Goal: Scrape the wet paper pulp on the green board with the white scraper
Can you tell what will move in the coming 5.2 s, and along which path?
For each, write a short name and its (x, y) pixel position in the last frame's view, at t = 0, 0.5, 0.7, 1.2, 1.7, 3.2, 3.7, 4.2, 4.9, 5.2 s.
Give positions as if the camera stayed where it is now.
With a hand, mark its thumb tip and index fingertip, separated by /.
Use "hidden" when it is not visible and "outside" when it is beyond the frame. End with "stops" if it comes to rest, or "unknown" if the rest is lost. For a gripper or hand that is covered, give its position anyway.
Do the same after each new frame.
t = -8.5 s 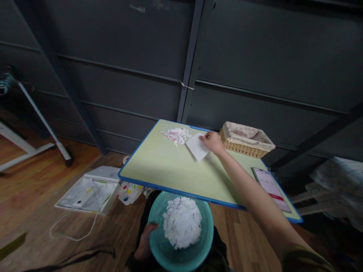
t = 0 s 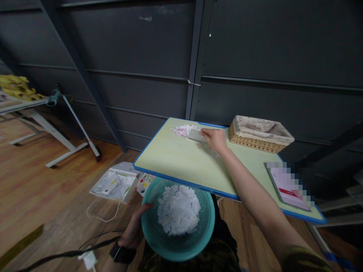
white scraper card: (197, 136) (198, 135) (199, 136) (199, 137) (199, 138) (202, 150) (202, 148) (201, 146) (199, 153) (200, 153)
left hand: (155, 204)/(156, 195) (155, 205)/(158, 197) (155, 205)/(160, 199) (156, 204)/(157, 196) (156, 205)/(159, 198) (156, 205)/(162, 201) (156, 205)/(161, 203) (156, 205)/(161, 201) (155, 203)/(159, 196) (154, 203)/(159, 197)
right hand: (201, 133)/(199, 132) (201, 132)/(199, 131) (201, 133)/(200, 132) (201, 133)/(200, 133) (202, 134)/(200, 133) (200, 141)/(201, 142) unknown

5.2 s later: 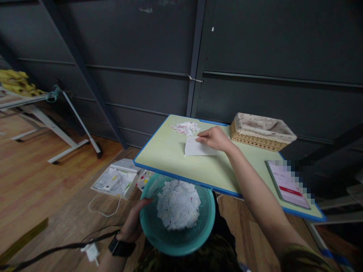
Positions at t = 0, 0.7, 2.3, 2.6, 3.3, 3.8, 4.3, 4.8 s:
white scraper card: (200, 150) (202, 149) (187, 143) (213, 144) (199, 140) (184, 143) (202, 129) (204, 130)
teal plastic basket of paper pulp: (178, 212) (178, 213) (179, 214) (185, 219) (188, 217) (185, 214) (186, 214) (186, 211)
left hand: (154, 199)/(159, 193) (154, 200)/(159, 194) (157, 200)/(157, 190) (162, 201)/(165, 191) (169, 208)/(169, 207) (166, 208)/(170, 202) (167, 212)/(170, 203) (167, 210)/(171, 199)

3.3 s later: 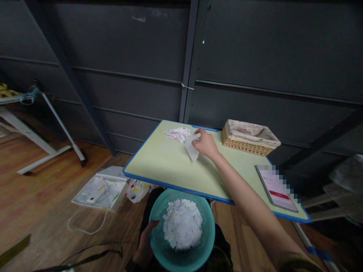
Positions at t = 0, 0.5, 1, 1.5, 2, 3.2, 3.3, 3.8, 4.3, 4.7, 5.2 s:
white scraper card: (193, 147) (177, 150) (195, 135) stops
teal plastic basket of paper pulp: (182, 230) (180, 226) (180, 226) (180, 222) (176, 220) stops
left hand: (162, 221)/(162, 220) (159, 221)/(163, 214) (160, 225)/(163, 214) (160, 222)/(164, 210) (157, 220)/(160, 211) (156, 220)/(159, 218) (156, 220)/(158, 219) (157, 220)/(159, 217) stops
right hand: (196, 141)/(195, 134) (182, 155)/(183, 151) (199, 135)/(202, 138) stops

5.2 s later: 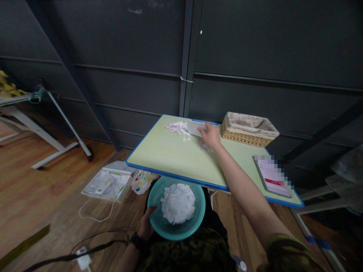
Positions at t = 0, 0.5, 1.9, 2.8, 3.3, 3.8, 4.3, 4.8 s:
white scraper card: (196, 129) (195, 129) (198, 134) (188, 137) (182, 149) (175, 166) (191, 156) (199, 137)
left hand: (159, 208)/(162, 203) (159, 207)/(161, 202) (157, 200)/(160, 193) (151, 196)/(155, 190) stops
right hand: (199, 128)/(201, 131) (198, 129)/(200, 131) (200, 132)/(202, 131) (190, 140)/(195, 137) (185, 152)/(189, 148) (182, 169)/(181, 163) (197, 157)/(195, 152) (203, 138)/(208, 136)

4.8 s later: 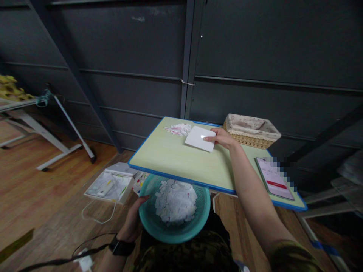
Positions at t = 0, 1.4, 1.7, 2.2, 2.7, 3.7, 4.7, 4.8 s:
right hand: (204, 140)/(209, 137) (206, 131)/(208, 131) (207, 131)/(209, 131) (208, 131)/(210, 130) (207, 132)/(209, 130) (204, 132)/(207, 131) (210, 133)/(211, 132) (209, 134)/(210, 133)

